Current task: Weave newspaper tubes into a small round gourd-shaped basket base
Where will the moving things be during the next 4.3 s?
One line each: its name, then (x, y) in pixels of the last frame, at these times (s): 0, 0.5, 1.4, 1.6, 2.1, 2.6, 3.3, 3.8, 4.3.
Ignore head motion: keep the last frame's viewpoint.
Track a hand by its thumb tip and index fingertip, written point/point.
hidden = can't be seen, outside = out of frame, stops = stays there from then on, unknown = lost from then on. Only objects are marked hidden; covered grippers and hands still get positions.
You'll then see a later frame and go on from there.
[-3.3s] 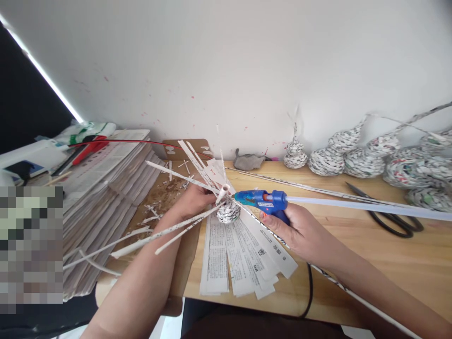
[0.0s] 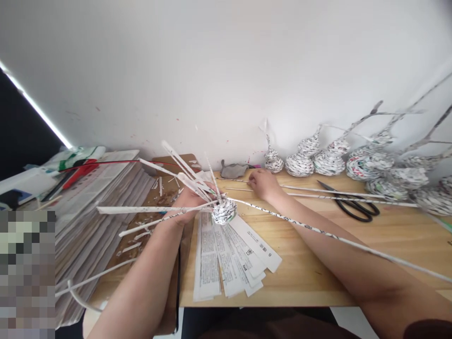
woven newspaper basket with spokes: (224, 211) (213, 207) (207, 203) (207, 203) (209, 207) (212, 210) (215, 213) stops
long rolled newspaper tube: (328, 192) (318, 160) (331, 165) (332, 166) (329, 173) (316, 183) (318, 187) (318, 179) (319, 177)
left hand: (221, 200)/(218, 196) (211, 194)/(209, 193) (203, 191)/(203, 189) (203, 192)/(202, 190) (209, 197)/(208, 195) (210, 201)/(212, 197) (215, 201)/(215, 198) stops
right hand: (248, 181)/(249, 181) (249, 166)/(247, 168) (256, 174)/(253, 179) (257, 175)/(255, 181) (255, 182)/(251, 188) (232, 193)/(237, 198) (231, 192)/(234, 199) (227, 194)/(230, 198) (226, 195)/(230, 200)

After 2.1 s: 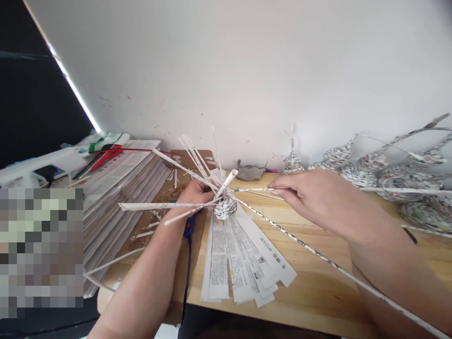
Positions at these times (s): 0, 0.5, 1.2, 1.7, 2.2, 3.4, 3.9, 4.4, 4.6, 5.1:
woven newspaper basket with spokes: (225, 206) (227, 210) (229, 213) (229, 213) (230, 214) (229, 213) (232, 214) stops
long rolled newspaper tube: (364, 189) (345, 198) (347, 202) (348, 193) (350, 191) (352, 197) (352, 210) (350, 213) stops
left hand: (227, 196)/(225, 194) (227, 200)/(228, 196) (231, 201)/(231, 198) (234, 201)/(232, 199) (232, 201)/(232, 201) (233, 201)/(232, 199) (234, 201)/(234, 198) (235, 201)/(235, 199) stops
right hand: (279, 188)/(274, 194) (251, 196)/(255, 201) (250, 195)/(252, 202) (246, 196)/(247, 200) (244, 197)/(247, 203) (244, 198)/(241, 199) (243, 201)/(243, 204) (243, 202)/(243, 204) (243, 204)/(243, 207) (242, 205)/(241, 208)

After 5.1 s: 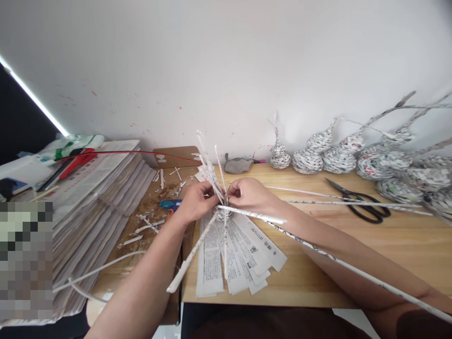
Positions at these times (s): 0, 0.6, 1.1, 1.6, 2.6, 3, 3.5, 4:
woven newspaper basket with spokes: (224, 211) (223, 209) (222, 210) (220, 203) (237, 211) (242, 210) (236, 212) (238, 217)
long rolled newspaper tube: (332, 197) (331, 196) (334, 198) (332, 191) (344, 182) (339, 184) (346, 183) (345, 183)
left hand: (223, 197)/(225, 196) (218, 195)/(221, 194) (220, 197)/(220, 196) (215, 192)/(214, 191) (233, 201)/(235, 201) (235, 206)/(235, 203) stops
right hand: (231, 199)/(230, 202) (235, 198)/(232, 199) (232, 196)/(233, 199) (238, 171)/(243, 181) (241, 210)/(242, 205) (247, 200)/(247, 209) (245, 211)/(239, 208) (242, 221)/(234, 220)

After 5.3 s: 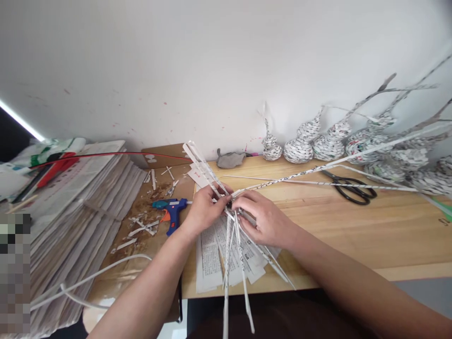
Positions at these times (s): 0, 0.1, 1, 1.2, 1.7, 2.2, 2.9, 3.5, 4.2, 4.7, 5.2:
woven newspaper basket with spokes: (232, 209) (231, 208) (236, 205) (236, 207) (239, 211) (239, 214) (241, 215) (240, 216) (238, 212) (239, 210) (239, 208)
long rolled newspaper tube: (328, 166) (327, 165) (317, 167) (317, 168) (315, 165) (315, 167) (316, 166) (315, 168) (309, 171) (308, 168) (301, 164)
left hand: (230, 196)/(231, 194) (230, 196)/(230, 193) (231, 200)/(235, 195) (233, 202)/(235, 200) (231, 206)/(238, 210) (234, 207)/(236, 207) (233, 206)/(235, 205) (233, 204)/(237, 203) (230, 202)/(232, 203) stops
right hand: (241, 216)/(233, 214) (239, 214)/(234, 212) (243, 196)/(239, 193) (242, 196)/(240, 195) (242, 191)/(242, 191) (242, 190)/(241, 198) (243, 188)/(239, 190) (239, 199)/(232, 189) (241, 209)/(235, 201) (240, 202)/(245, 204) (242, 201)/(238, 195)

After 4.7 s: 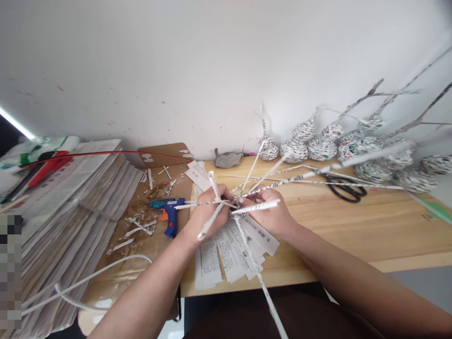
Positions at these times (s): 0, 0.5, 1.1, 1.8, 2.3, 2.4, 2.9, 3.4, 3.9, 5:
long rolled newspaper tube: (304, 167) (297, 163) (300, 163) (302, 164) (305, 120) (311, 125) (326, 148) (321, 146) (317, 146) (312, 146)
right hand: (239, 201)/(243, 202) (240, 199)/(236, 193) (239, 206)/(235, 205) (241, 193)/(239, 192) (238, 200)/(244, 197) (240, 198)/(244, 194) (245, 191)/(251, 193) (244, 200)/(245, 199) (244, 199)/(248, 198) (243, 195)/(243, 194)

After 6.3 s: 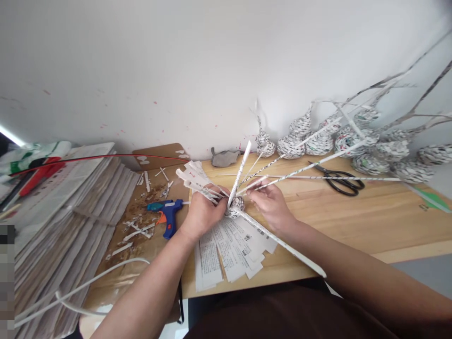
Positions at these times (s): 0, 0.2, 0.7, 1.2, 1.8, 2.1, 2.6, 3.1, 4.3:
long rolled newspaper tube: (307, 139) (307, 139) (308, 137) (314, 149) (309, 150) (310, 147) (313, 154) (314, 154) (298, 158)
right hand: (247, 192)/(249, 188) (248, 190)/(250, 189) (244, 193)/(245, 194) (243, 196)/(239, 199) (235, 198)/(235, 202) (241, 196)/(236, 197) (242, 197)/(235, 199) (243, 196)/(235, 195) (242, 194)/(245, 203)

